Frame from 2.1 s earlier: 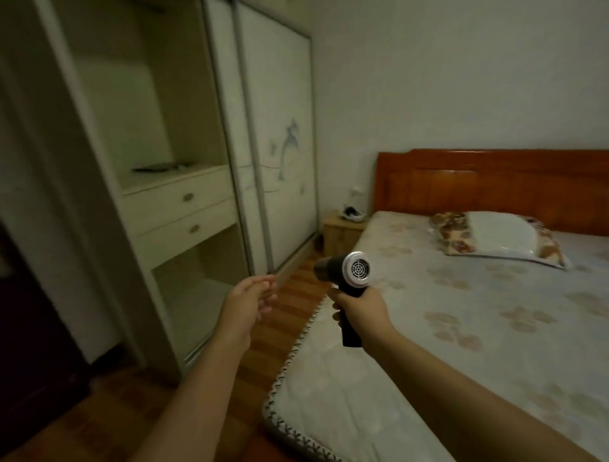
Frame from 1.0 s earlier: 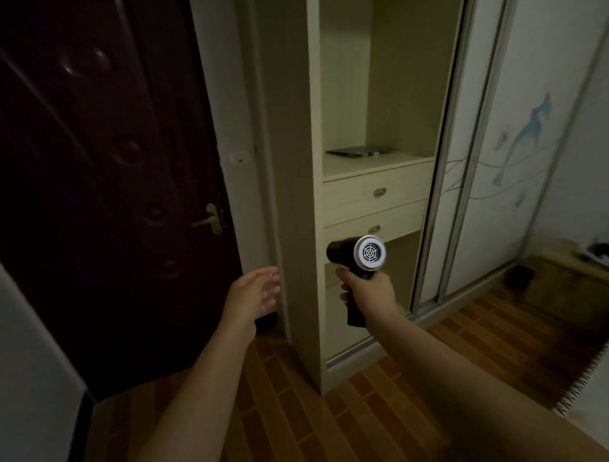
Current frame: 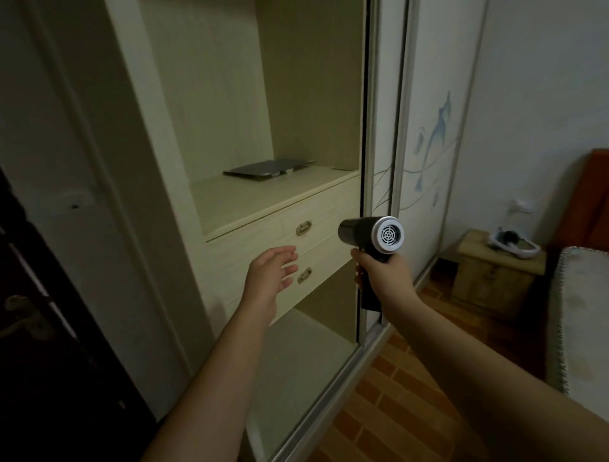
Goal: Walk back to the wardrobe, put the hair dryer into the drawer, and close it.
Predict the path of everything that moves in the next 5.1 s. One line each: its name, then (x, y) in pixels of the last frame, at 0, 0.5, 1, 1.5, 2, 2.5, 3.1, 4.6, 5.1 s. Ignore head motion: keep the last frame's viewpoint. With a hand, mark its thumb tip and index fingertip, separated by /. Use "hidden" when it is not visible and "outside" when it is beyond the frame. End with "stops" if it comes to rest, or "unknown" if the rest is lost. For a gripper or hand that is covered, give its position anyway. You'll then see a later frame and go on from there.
black and silver hair dryer: (375, 238) (379, 193) (353, 166) (340, 165) (335, 171) (338, 173) (349, 169) (308, 220) (299, 249)
cream wooden drawer with metal handle: (302, 229) (302, 229) (302, 229) (302, 229) (301, 230) (300, 232) (331, 237) (345, 242) (345, 242)
left hand: (287, 256)/(296, 249) (321, 210)/(325, 205) (309, 187)/(311, 184) (312, 205)/(314, 203) (300, 229)/(292, 231) (301, 233)/(293, 234) (328, 243)/(327, 238) (292, 172)/(291, 172) (290, 180)/(293, 180)
right hand: (352, 254)/(359, 249) (367, 206)/(368, 203) (345, 178)/(346, 176) (339, 175)/(335, 173) (334, 180)/(330, 179) (337, 183)/(333, 181) (347, 181)/(345, 178) (319, 224)/(318, 222) (315, 247)/(303, 247)

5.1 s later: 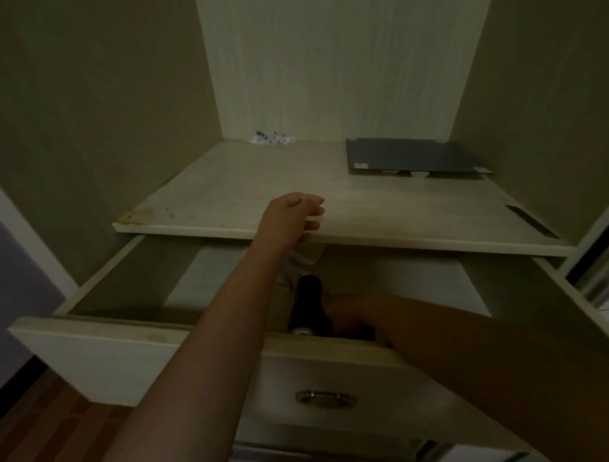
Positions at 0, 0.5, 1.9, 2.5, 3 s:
black and silver hair dryer: (310, 309) (312, 311) (290, 344) (290, 344) hidden
cream wooden drawer with metal handle: (325, 384) (325, 384) outside (323, 319) (329, 284)
left hand: (315, 201)/(325, 202) (313, 206)/(325, 207) (245, 283)/(258, 275) (278, 223)/(288, 215) (279, 210)/(289, 199)
right hand: (323, 330)/(322, 311) (323, 322)/(327, 314) (365, 322)/(351, 315) (365, 239)/(350, 232) (359, 231)/(348, 225)

